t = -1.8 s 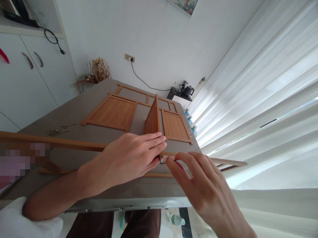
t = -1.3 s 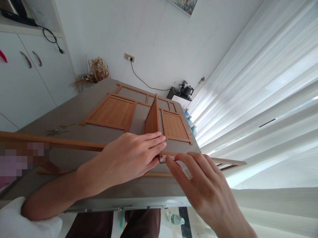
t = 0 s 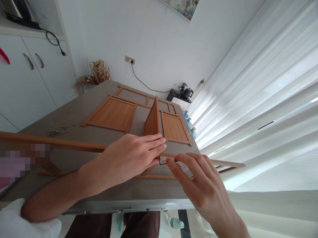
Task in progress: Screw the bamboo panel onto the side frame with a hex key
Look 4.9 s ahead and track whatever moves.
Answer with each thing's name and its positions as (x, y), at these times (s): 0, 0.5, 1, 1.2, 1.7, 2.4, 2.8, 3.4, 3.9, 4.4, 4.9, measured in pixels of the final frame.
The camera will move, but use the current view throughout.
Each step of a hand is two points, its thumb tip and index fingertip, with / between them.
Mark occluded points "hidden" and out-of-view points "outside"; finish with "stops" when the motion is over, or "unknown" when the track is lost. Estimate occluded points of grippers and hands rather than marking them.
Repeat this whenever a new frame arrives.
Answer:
left hand: (160, 157)/(165, 147) (160, 157)/(165, 147) (161, 158)/(166, 147) (162, 159)/(166, 147) (163, 159)/(166, 146) (163, 158)/(166, 146) (163, 159)/(166, 146) (166, 164)/(166, 146) (165, 163)/(165, 147) (170, 173)/(166, 145) (167, 166)/(166, 146)
right hand: (179, 166)/(170, 161) (183, 166)/(171, 163) (184, 171)/(170, 165) (186, 170)/(171, 164) (177, 170)/(169, 164) (176, 167)/(170, 164) (172, 171)/(167, 170) (174, 169)/(169, 173) (178, 169)/(172, 173) (175, 174)/(170, 173) (177, 168)/(168, 169)

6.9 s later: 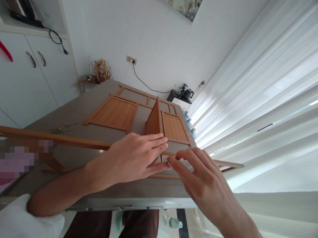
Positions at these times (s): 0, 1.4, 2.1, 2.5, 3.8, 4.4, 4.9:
right hand: (182, 164)/(170, 163) (175, 167)/(170, 166) (174, 167)/(167, 166) (174, 165)/(168, 165) stops

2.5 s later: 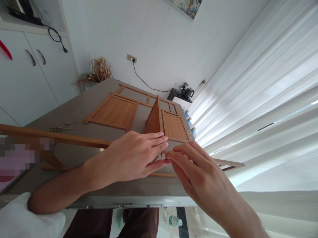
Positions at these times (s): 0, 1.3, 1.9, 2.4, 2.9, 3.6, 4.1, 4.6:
right hand: (174, 163)/(168, 163) (177, 164)/(166, 166) (176, 162)/(166, 164) (176, 163)/(165, 163) (171, 168)/(165, 169) (172, 164)/(166, 165) (169, 166)/(161, 164) (170, 160)/(162, 156)

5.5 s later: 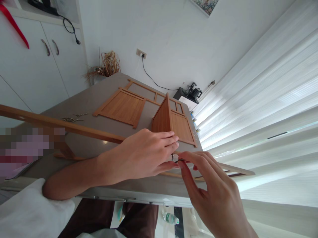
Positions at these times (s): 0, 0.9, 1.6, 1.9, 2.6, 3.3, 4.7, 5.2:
left hand: (178, 162)/(178, 145) (176, 163)/(178, 145) (176, 161)/(178, 145) (176, 161)/(178, 145) (177, 161)/(177, 144) (171, 158)/(178, 145) (176, 162)/(179, 146) (177, 162)/(179, 145)
right hand: (185, 165)/(179, 160) (185, 166)/(177, 158) (184, 161)/(179, 156) (185, 162)/(183, 157) (185, 163)/(189, 157) (184, 165)/(186, 158) (185, 162)/(184, 156) (184, 164)/(183, 159)

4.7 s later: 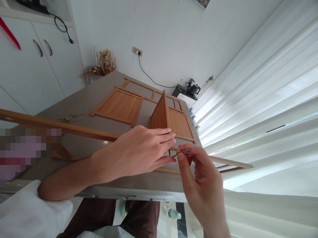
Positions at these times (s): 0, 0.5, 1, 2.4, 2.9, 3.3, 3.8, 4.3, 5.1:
L-shaped metal hex key: (178, 153) (178, 156) (178, 154) (179, 157) (179, 156) (181, 160) (179, 158) (178, 157) (176, 154)
left hand: (172, 158)/(175, 142) (173, 158)/(175, 141) (175, 157)/(175, 141) (167, 155)/(175, 141) (161, 146)/(174, 142) (164, 150)/(175, 142) (173, 161)/(174, 142) (173, 158)/(175, 141) (171, 158)/(175, 142)
right hand: (181, 157)/(180, 151) (180, 159)/(179, 155) (181, 155)/(180, 151) (183, 157)/(182, 156) (182, 158)/(182, 155) (184, 161)/(184, 158) (182, 160)/(182, 156) (180, 160)/(181, 156) (180, 155)/(177, 155)

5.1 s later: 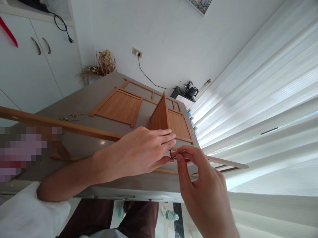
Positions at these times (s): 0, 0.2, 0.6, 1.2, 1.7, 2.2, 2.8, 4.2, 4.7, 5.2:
L-shaped metal hex key: (177, 154) (178, 154) (179, 158) (180, 157) (182, 158) (187, 173) (174, 172) hidden hidden (143, 192)
metal screw: hidden hidden hidden hidden hidden hidden hidden (69, 115) (69, 108) (4, 141)
left hand: (173, 158)/(175, 143) (173, 157)/(175, 143) (174, 158)/(176, 142) (175, 157)/(176, 142) (169, 160)/(176, 144) (170, 155)/(176, 148) (174, 155)/(174, 150) (74, 115)/(77, 111) (75, 108)/(78, 103) outside
right hand: (181, 155)/(178, 155) (181, 157)/(179, 156) (182, 160)/(182, 158) (182, 158)/(182, 156) (186, 161)/(188, 157) (186, 176)/(181, 168) (178, 177)/(179, 167) unknown

